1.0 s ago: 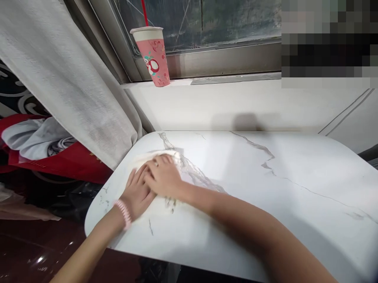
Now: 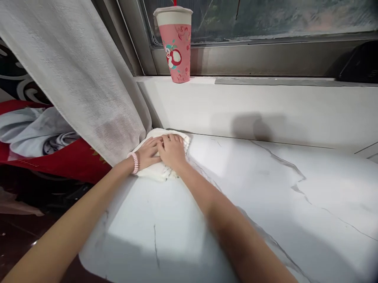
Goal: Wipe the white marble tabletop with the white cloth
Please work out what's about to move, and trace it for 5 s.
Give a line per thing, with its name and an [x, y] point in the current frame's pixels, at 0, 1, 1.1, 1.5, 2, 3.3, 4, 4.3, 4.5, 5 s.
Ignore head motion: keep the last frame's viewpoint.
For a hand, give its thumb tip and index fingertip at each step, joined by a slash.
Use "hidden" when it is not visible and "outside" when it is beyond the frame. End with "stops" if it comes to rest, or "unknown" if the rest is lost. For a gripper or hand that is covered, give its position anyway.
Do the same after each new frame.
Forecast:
white cloth: [161, 154] [136, 200] [127, 230] [157, 205] [194, 152] [215, 228] [246, 160] [250, 165] [259, 177] [295, 235]
left hand: [164, 157]/[169, 146] [145, 204]/[149, 180] [143, 227]/[146, 198] [168, 208]/[166, 183] [199, 155]/[200, 141] [228, 233]/[221, 194] [260, 161]/[250, 143] [267, 169]/[256, 148] [279, 180]/[261, 155] [333, 248]/[292, 195]
right hand: [158, 142]/[161, 140] [135, 189]/[136, 177] [130, 214]/[130, 195] [156, 193]/[151, 181] [197, 140]/[192, 137] [222, 208]/[210, 188] [252, 146]/[242, 138] [255, 153]/[245, 142] [264, 163]/[249, 150] [305, 215]/[281, 188]

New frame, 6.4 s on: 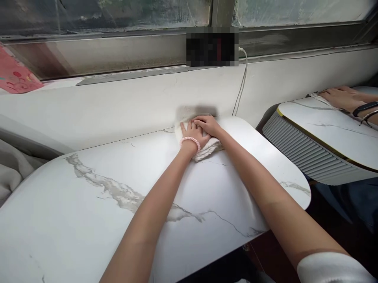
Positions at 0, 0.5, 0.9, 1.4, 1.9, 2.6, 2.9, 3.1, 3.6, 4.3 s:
white cloth: [199, 138] [221, 162] [250, 180] [255, 185] [239, 148] [243, 142] [268, 170] [274, 193] [243, 189] [203, 137]
left hand: [208, 132]/[201, 121] [238, 156]/[223, 141] [268, 183]/[256, 155] [267, 181]/[258, 162] [246, 144]/[242, 133] [252, 138]/[246, 128] [280, 168]/[271, 151] [282, 192]/[274, 167] [248, 187]/[248, 165] [206, 133]/[208, 123]
right hand: [195, 122]/[191, 123] [219, 143]/[210, 141] [249, 170]/[239, 154] [260, 176]/[249, 156] [239, 140]/[232, 129] [246, 136]/[237, 125] [271, 164]/[260, 146] [274, 188]/[264, 163] [240, 181]/[233, 159] [204, 128]/[200, 120]

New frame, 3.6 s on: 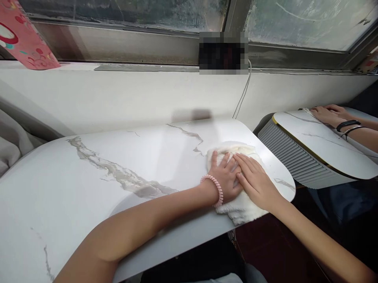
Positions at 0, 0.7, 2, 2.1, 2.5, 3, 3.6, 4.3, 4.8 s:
white cloth: [239, 182] [205, 134] [200, 201] [195, 207] [171, 193] [163, 149] [152, 140] [143, 161] [106, 240]
left hand: [244, 180]/[245, 161] [209, 130]/[210, 122] [208, 201]/[212, 176] [201, 209]/[206, 182] [175, 189]/[182, 169] [163, 147]/[169, 135] [150, 137]/[154, 128] [143, 160]/[149, 146] [112, 223]/[124, 191]
right hand: [237, 174]/[232, 154] [206, 126]/[203, 118] [201, 194]/[195, 170] [194, 202]/[187, 175] [173, 182]/[166, 165] [157, 140]/[157, 134] [144, 131]/[144, 127] [137, 155]/[139, 145] [105, 242]/[104, 198]

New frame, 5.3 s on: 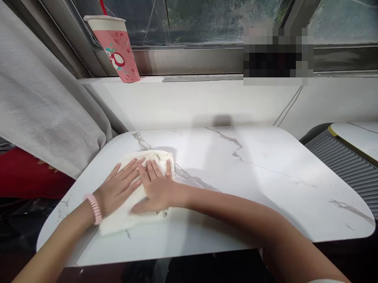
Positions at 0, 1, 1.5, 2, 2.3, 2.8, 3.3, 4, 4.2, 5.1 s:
white cloth: [137, 189] [156, 139] [130, 146] [102, 201] [87, 237] [126, 179] [157, 142] [150, 217] [159, 221] [194, 138]
left hand: [137, 180]/[147, 164] [152, 138]/[157, 131] unknown
right hand: [129, 210]/[140, 164] [145, 144]/[152, 127] [113, 154]/[125, 135] [70, 231]/[91, 184] outside/[75, 217] [113, 195]/[123, 163] [147, 147]/[154, 130] [152, 247]/[145, 200] [167, 255]/[155, 206] [196, 140]/[193, 130]

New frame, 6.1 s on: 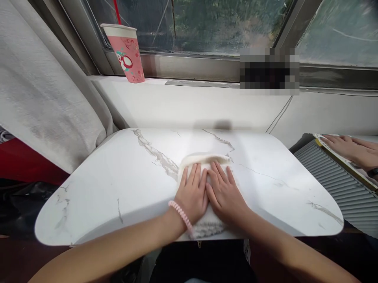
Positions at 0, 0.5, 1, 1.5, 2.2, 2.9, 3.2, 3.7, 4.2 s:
white cloth: [207, 195] [219, 201] [227, 155] [228, 142] [273, 196] [266, 158] [262, 146] [265, 148] [285, 175]
left hand: [207, 190]/[206, 171] [222, 197]/[221, 176] [227, 151]/[227, 142] [229, 137]/[228, 130] [275, 190]/[267, 172] [268, 154]/[264, 145] [266, 142]/[261, 136] [269, 145]/[263, 137] [288, 171]/[284, 159]
right hand: [207, 185]/[205, 171] [220, 193]/[217, 173] [228, 148]/[226, 143] [230, 134]/[227, 130] [275, 187]/[268, 172] [270, 151]/[264, 146] [266, 140]/[261, 136] [269, 143]/[264, 136] [291, 169]/[284, 159]

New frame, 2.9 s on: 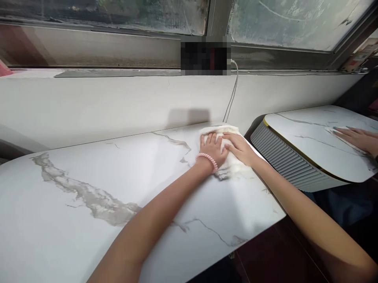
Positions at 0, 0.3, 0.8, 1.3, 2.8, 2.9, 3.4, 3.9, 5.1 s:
white cloth: [224, 151] [220, 138] [223, 140] [242, 166] [188, 150] [181, 146] [170, 158] [166, 217] [108, 165]
left hand: [225, 147]/[221, 137] [222, 134]/[217, 127] [225, 137]/[220, 129] [244, 162]/[239, 149] [187, 146]/[187, 136] [181, 142]/[180, 133] [171, 155]/[170, 143] [170, 209]/[168, 185] [98, 157]/[108, 150]
right hand: [225, 144]/[221, 139] [222, 132]/[218, 128] [225, 134]/[220, 127] [246, 160]/[240, 149] [191, 144]/[187, 136] [184, 141]/[180, 133] [175, 153]/[172, 143] [173, 207]/[167, 185] [100, 159]/[104, 153]

